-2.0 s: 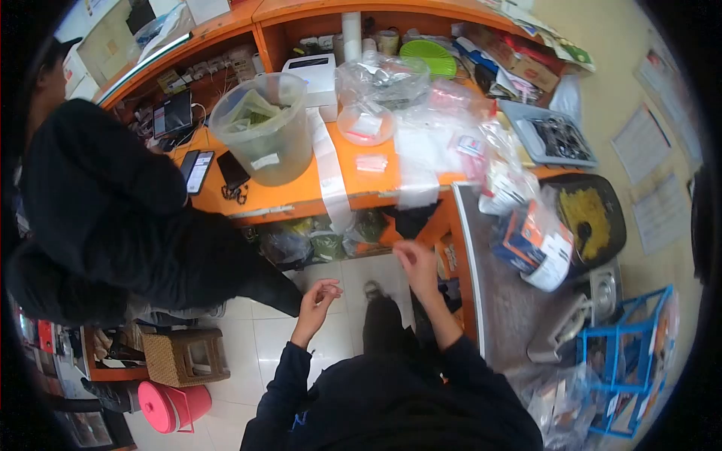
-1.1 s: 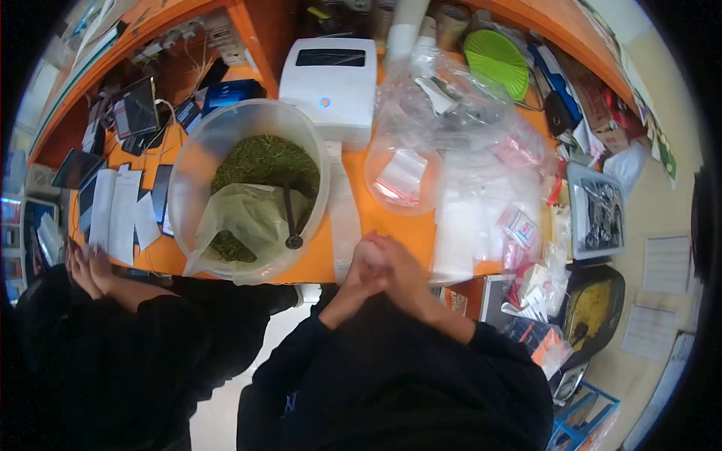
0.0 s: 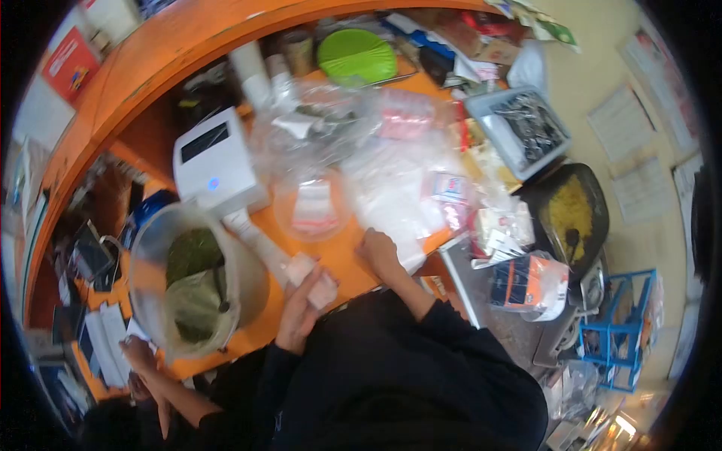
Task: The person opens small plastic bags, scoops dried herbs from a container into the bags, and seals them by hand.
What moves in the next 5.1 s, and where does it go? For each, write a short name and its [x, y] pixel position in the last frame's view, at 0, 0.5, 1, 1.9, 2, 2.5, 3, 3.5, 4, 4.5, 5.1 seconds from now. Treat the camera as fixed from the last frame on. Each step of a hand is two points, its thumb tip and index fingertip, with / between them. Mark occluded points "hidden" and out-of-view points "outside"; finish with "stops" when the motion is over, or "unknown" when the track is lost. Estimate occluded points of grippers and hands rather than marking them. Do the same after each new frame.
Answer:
stack of small zip bags: [310, 281] [295, 271] [146, 348] [136, 402] [138, 405] [170, 417] [208, 391] [290, 180] [230, 145] [207, 273] [131, 429]
small clear zip bag: hidden hidden [211, 302] [168, 346] [178, 351] [200, 379] [217, 347] [291, 207] [261, 197] [267, 259] [173, 411]
folded white paper: [296, 124] [296, 124] [296, 124] [296, 124] [296, 124] [296, 124] [296, 124] [296, 124] [325, 145] [421, 125] [421, 125]
left hand: [316, 269]/[317, 261] [313, 244]/[318, 238] [178, 301]/[182, 287] [175, 354]/[173, 348] [178, 355]/[179, 350] [204, 372]/[212, 380] [218, 337]/[228, 356] [309, 222]/[281, 197] [286, 195]/[230, 203] [298, 270]/[250, 249] [185, 421]/[163, 398]
right hand: [363, 242]/[369, 242] [492, 156]/[498, 157] [201, 327]/[191, 304] [181, 352]/[175, 341] [185, 353]/[181, 343] [220, 391]/[206, 376] [220, 343]/[178, 317] [296, 190]/[270, 169] [319, 112]/[308, 101] [294, 266]/[261, 252] [217, 269]/[226, 259]

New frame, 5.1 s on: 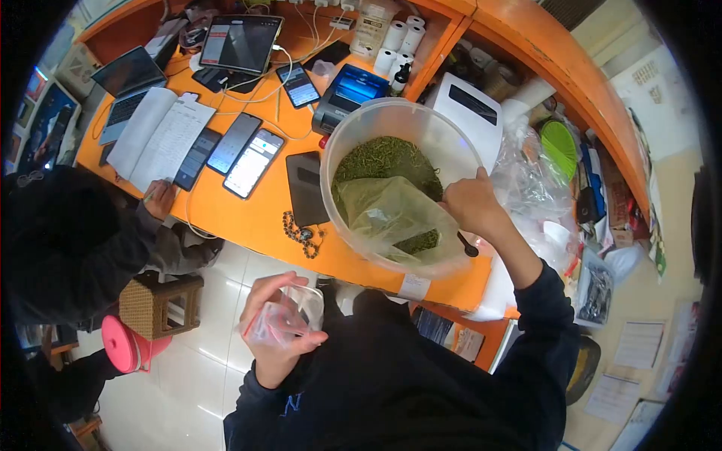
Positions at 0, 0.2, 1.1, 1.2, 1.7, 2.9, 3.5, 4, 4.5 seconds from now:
stack of small zip bags: [273, 324] [278, 302] [294, 291] [293, 292] [310, 284] [347, 209] [404, 144] [394, 134] [397, 148]
small clear zip bag: [302, 307] [310, 289] [321, 281] [321, 280] [338, 271] [390, 207] [423, 157] [431, 146] [439, 158]
black spoon: [457, 231] [446, 192] [463, 253] [481, 254] [439, 247] [466, 244] [478, 156] [486, 137] [451, 208]
left hand: [332, 336]/[284, 275] [336, 317]/[294, 253] [355, 309]/[297, 245] [354, 307]/[297, 246] [368, 296]/[318, 235] [401, 243]/[383, 174] [438, 188]/[428, 146] [438, 173]/[425, 127] [442, 176]/[427, 125]
right hand: [442, 206]/[457, 208] [465, 202]/[471, 202] [434, 255]/[433, 240] [446, 255]/[445, 242] [446, 249]/[443, 244] [513, 254]/[507, 253] [519, 177]/[520, 169] [532, 182]/[535, 167] [460, 171]/[463, 164]

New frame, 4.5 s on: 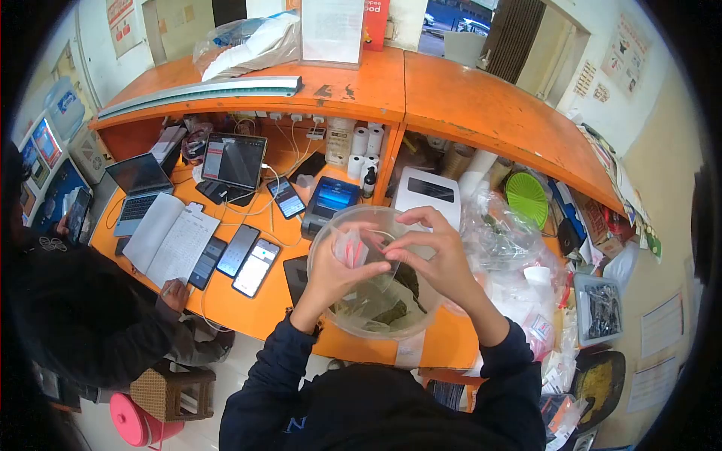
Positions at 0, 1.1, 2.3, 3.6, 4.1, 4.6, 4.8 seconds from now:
stack of small zip bags: [351, 249] [361, 258] [286, 297] [318, 374] [337, 372] [344, 381] [290, 368]
small clear zip bag: [379, 250] [463, 251] hidden hidden hidden hidden hidden
small clear zip bag: hidden hidden [357, 229] [340, 357] [342, 341] [356, 333] [318, 345]
left hand: [385, 262]/[370, 229] [388, 249]/[385, 238] [278, 280]/[278, 269] [342, 373]/[328, 367] [343, 360]/[331, 352] [356, 351]/[343, 330] [353, 360]/[293, 319]
right hand: [394, 256]/[396, 250] [497, 230]/[509, 219] [381, 232]/[380, 234] [341, 374]/[334, 357] [332, 336]/[326, 316] [353, 342]/[343, 311] [420, 280]/[422, 263]

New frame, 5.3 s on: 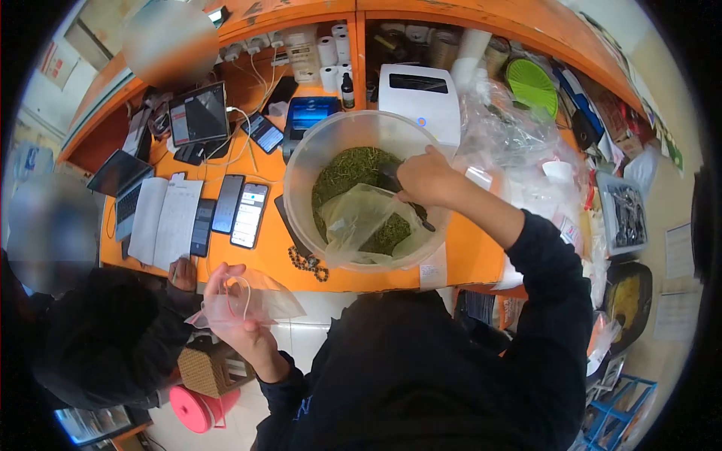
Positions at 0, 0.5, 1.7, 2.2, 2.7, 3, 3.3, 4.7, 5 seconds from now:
stack of small zip bags: [223, 310] [225, 310] [242, 280] [243, 274] [244, 274] [257, 245] [298, 188] [309, 169] [293, 178]
small clear zip bag: [266, 299] [266, 300] [280, 276] [283, 272] [282, 267] [295, 228] [328, 178] [348, 165] [353, 176]
black spoon: [411, 203] [444, 165] [436, 219] [398, 242] [418, 243] [426, 225] [443, 183] [423, 209] [423, 209]
left hand: [251, 321]/[217, 262] [251, 322]/[220, 264] [275, 287]/[240, 246] [279, 282]/[237, 237] [291, 280]/[243, 234] [324, 251]/[263, 192] [349, 205]/[308, 142] [361, 176]/[321, 131] [324, 160]/[327, 158]
right hand: [407, 200]/[418, 193] [506, 189]/[496, 171] [421, 226]/[421, 223] [416, 234]/[415, 231] [437, 235]/[434, 232] [463, 217]/[459, 217] [490, 179]/[485, 183] [368, 161]/[367, 152] [377, 144]/[368, 131]

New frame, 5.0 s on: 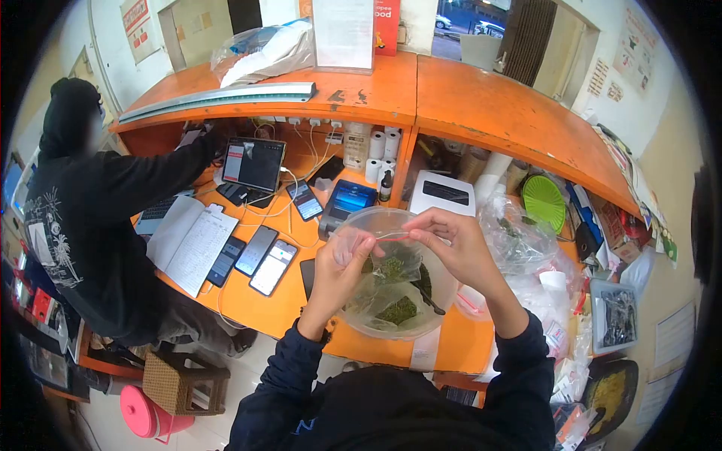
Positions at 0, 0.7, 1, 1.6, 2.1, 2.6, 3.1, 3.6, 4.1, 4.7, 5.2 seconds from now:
stack of small zip bags: [347, 247] [369, 276] [362, 265] [352, 266] [326, 287] [302, 322] [299, 349] [301, 360] [317, 366] [257, 334] [257, 325]
small clear zip bag: [390, 257] [417, 272] [509, 224] hidden hidden hidden hidden hidden hidden hidden hidden
small clear zip bag: hidden hidden hidden hidden [342, 240] [332, 312] [328, 329] [302, 320] [344, 337] [278, 328] [276, 319]
black spoon: [428, 292] [428, 292] [428, 292] [428, 292] [428, 292] hidden hidden hidden hidden [423, 295] [442, 297]
left hand: [373, 241]/[374, 240] [396, 264]/[394, 262] [377, 249]/[372, 229] [351, 245]/[353, 227] [313, 259]/[326, 246] [326, 308]/[330, 304] [333, 342]/[321, 343] [323, 324]/[311, 335] [373, 357]/[330, 312] [295, 342]/[255, 295] [292, 328]/[258, 290]
right hand: [412, 239]/[408, 229] [450, 259]/[459, 253] [536, 213]/[534, 213] [366, 272]/[370, 259] [374, 228]/[375, 229] [357, 319]/[339, 307] [333, 351]/[330, 334] [331, 324]/[312, 296] [400, 289]/[397, 269] [419, 289]/[422, 284] [494, 319]/[482, 304]

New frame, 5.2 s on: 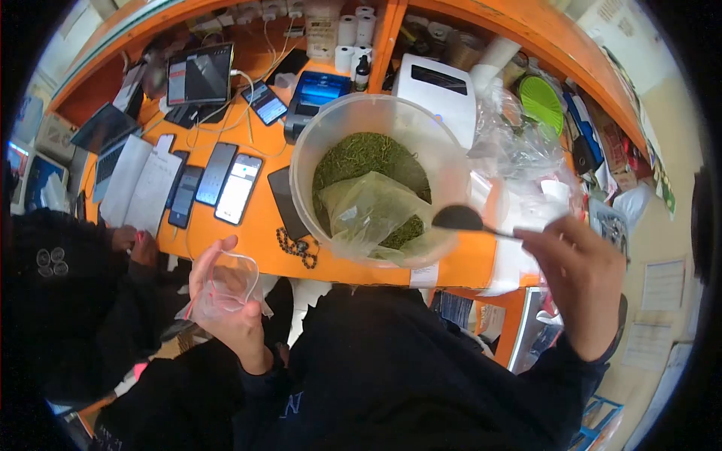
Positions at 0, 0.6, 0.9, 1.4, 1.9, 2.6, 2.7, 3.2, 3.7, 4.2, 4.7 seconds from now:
stack of small zip bags: [214, 302] [216, 307] [220, 302] [233, 287] [244, 286] [310, 208] [330, 185] [360, 133] [361, 136] [337, 149] [360, 180]
small clear zip bag: [237, 284] [237, 285] [239, 279] [254, 265] [265, 262] [353, 196] [374, 176] [389, 137] [393, 136] [399, 163] [421, 167]
black spoon: [483, 227] [459, 241] [450, 238] [419, 235] [425, 241] [468, 223] [480, 204] [446, 129] [456, 126] [451, 232] [451, 232]
left hand: [261, 301]/[208, 242] [257, 300]/[214, 252] [261, 296]/[214, 247] [278, 276]/[223, 230] [297, 276]/[236, 227] [374, 223]/[348, 164] [393, 203]/[370, 146] [418, 156]/[391, 121] [415, 156]/[390, 111] [388, 137]/[384, 127] [403, 151]/[402, 144]
right hand: [545, 258]/[531, 236] [437, 253]/[438, 248] [433, 250]/[435, 252] [430, 232]/[423, 229] [456, 240]/[449, 236] [513, 226]/[502, 220] [527, 213]/[517, 207] [486, 146]/[485, 134] [473, 142]/[476, 124] [431, 142]/[431, 131] [423, 151]/[440, 114]

